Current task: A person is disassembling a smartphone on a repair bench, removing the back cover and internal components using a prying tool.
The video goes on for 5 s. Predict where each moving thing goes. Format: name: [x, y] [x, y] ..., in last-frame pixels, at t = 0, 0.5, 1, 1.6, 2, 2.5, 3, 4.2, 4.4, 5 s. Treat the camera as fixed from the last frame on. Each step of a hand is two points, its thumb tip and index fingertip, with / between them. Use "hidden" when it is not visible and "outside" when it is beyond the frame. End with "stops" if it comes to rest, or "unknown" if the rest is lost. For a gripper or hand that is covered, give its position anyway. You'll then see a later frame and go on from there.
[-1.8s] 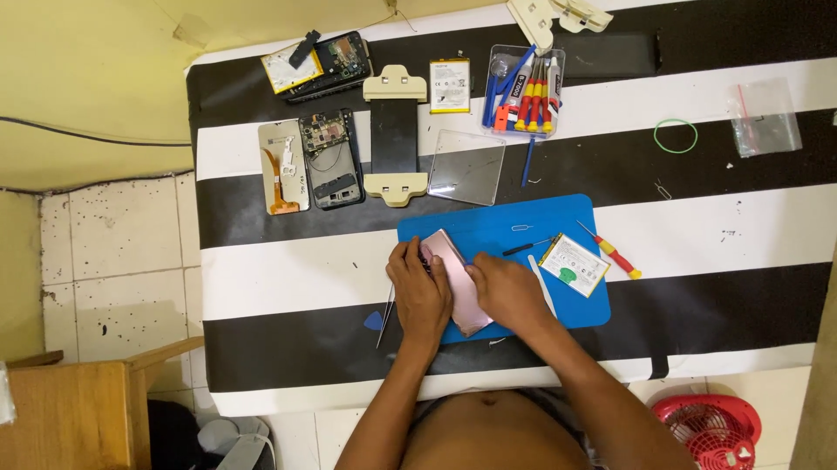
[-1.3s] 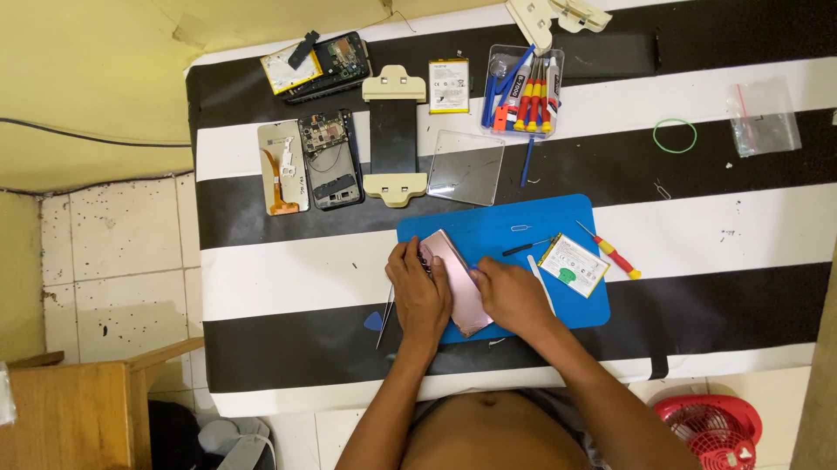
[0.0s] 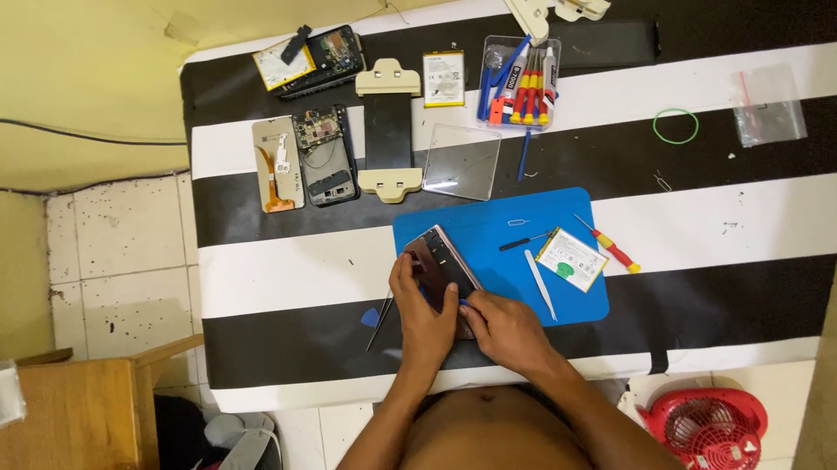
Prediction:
pink phone back cover: [432, 281] [418, 298] [409, 299] [393, 300] [378, 327] [445, 313] [456, 314] [454, 313] stops
left hand: [450, 287]/[405, 254] [418, 301]/[397, 268] [403, 301]/[388, 268] [392, 300]/[383, 263] [372, 313]/[374, 276] [438, 305]/[441, 268] [446, 314]/[452, 280] [447, 310]/[444, 280] [446, 307]/[444, 276] [443, 308]/[437, 277]
right hand: [466, 306]/[471, 317] [471, 307]/[476, 313] [477, 304]/[481, 314] [477, 301]/[483, 311] [481, 304]/[481, 303] [507, 275]/[506, 285] [483, 270]/[488, 284] [502, 265]/[497, 268] [489, 272]/[484, 272] [508, 259]/[509, 265]

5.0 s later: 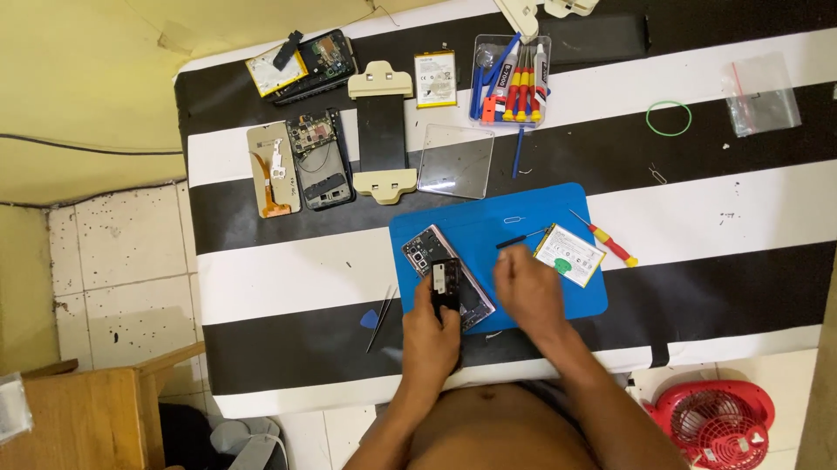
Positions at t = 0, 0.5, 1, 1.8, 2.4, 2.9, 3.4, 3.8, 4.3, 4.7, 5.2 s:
pink phone back cover: [447, 308] [458, 317] [450, 302] [452, 290] [453, 293] [462, 311] [450, 337] [372, 294] [379, 275] stops
pink smartphone body: [447, 277] [447, 277] [447, 277] [447, 277] [447, 277] [447, 277] [447, 277] [447, 277] [441, 275] [457, 290] [469, 277]
left hand: [442, 307]/[435, 276] [450, 311]/[448, 279] [444, 299]/[436, 266] [469, 283]/[458, 258] [469, 289]/[462, 270] [475, 313]/[482, 280] [473, 319]/[486, 306] [379, 265]/[346, 257] [366, 259]/[351, 233] [454, 288]/[443, 267] [466, 259]/[450, 234]
right hand: [504, 256]/[506, 262] [479, 273]/[481, 279] [511, 253]/[507, 253] [480, 284]/[483, 298] [477, 296]/[479, 309] [488, 265]/[478, 249] [487, 281]/[505, 293] [485, 282]/[493, 254] [456, 313]/[472, 257] [463, 336]/[497, 282] [529, 289]/[540, 277]

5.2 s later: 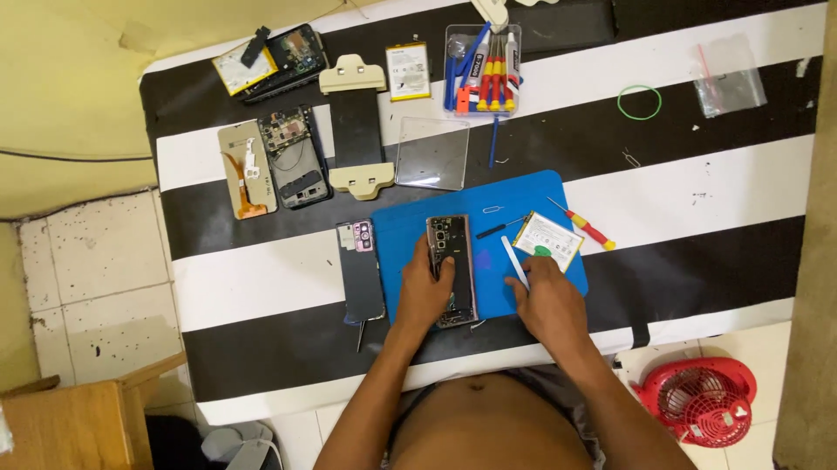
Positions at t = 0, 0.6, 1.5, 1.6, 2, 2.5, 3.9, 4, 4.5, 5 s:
flat metal prying tool: [517, 266] [489, 231] [485, 247] [490, 248] [504, 253] [501, 242] [451, 195] [450, 194] [448, 194] [443, 201]
left hand: [450, 253]/[433, 228] [449, 259]/[433, 223] [450, 259]/[459, 230] [450, 259]/[454, 227] [452, 261]/[436, 225] [415, 220]/[424, 207] [436, 217]/[437, 218] stops
right hand: [514, 280]/[524, 268] [498, 253]/[497, 228] [497, 237]/[504, 230] [499, 236]/[508, 228] [507, 237]/[517, 232] [507, 229]/[516, 226] [478, 189]/[485, 185] [477, 188]/[485, 183] [479, 189]/[486, 184] [471, 194]/[477, 195]

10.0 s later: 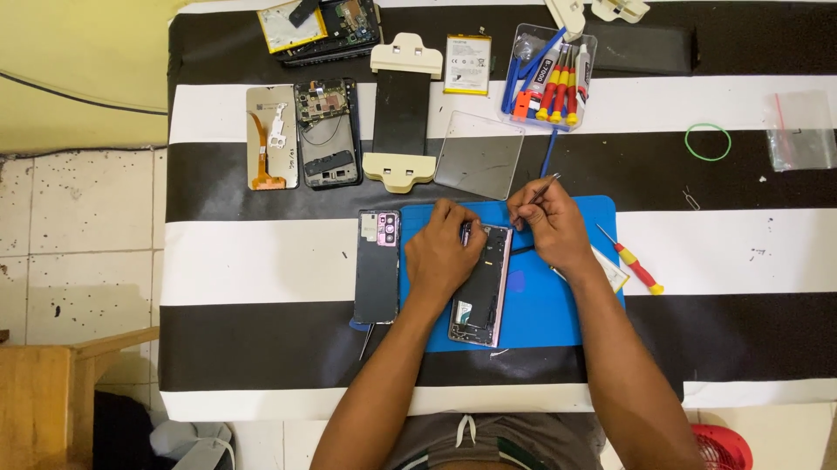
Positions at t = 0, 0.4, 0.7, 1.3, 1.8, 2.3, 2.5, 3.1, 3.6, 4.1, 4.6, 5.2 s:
flat metal prying tool: [535, 200] [535, 200] [536, 199] [541, 194] [537, 195] [516, 214] [514, 209] [532, 197] [522, 200] [546, 189] [546, 198] [556, 189]
left hand: [475, 223]/[472, 225] [475, 223]/[472, 225] [474, 222]/[472, 225] [476, 223]/[472, 224] [488, 223]/[486, 219] [486, 226]/[484, 225] [485, 226]/[483, 226] [487, 226]/[483, 225] [486, 227]/[482, 227] [492, 225]/[488, 220] [495, 232]/[489, 234] [459, 240]/[450, 202]
right hand: [522, 202]/[524, 205] [520, 203]/[523, 204] [521, 202]/[524, 205] [528, 197]/[530, 197] [524, 199]/[527, 198] [505, 215]/[506, 220] [504, 209]/[512, 218] [522, 200]/[523, 200] [509, 202]/[511, 206] [533, 193]/[533, 190] [531, 197]/[537, 192] [540, 191]/[545, 184]

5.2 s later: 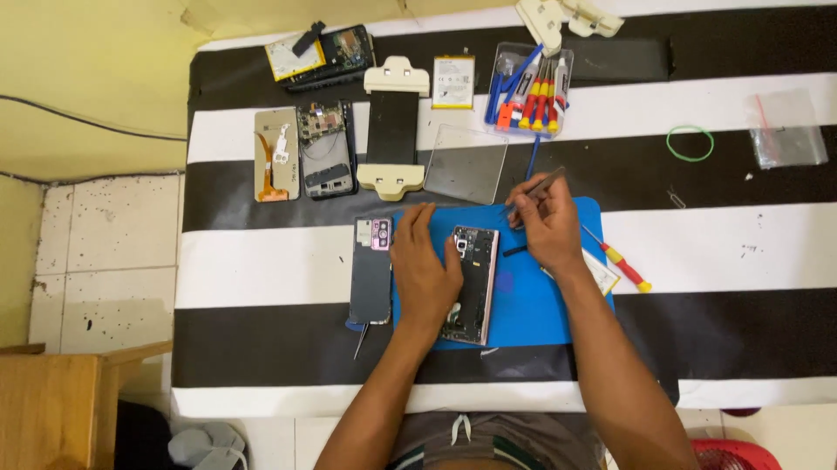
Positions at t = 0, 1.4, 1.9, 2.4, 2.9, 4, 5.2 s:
flat metal prying tool: [535, 189] [513, 240] [503, 305] [508, 313] [514, 310] [492, 307] [482, 307]
left hand: [442, 239]/[432, 203] [489, 351]/[446, 272] [489, 348]/[447, 274] stops
right hand: [520, 192]/[525, 186] [496, 238]/[506, 242] [490, 306]/[492, 308] [492, 315]/[494, 316] [498, 310]/[501, 312] [488, 315]/[490, 320] [474, 314]/[485, 322]

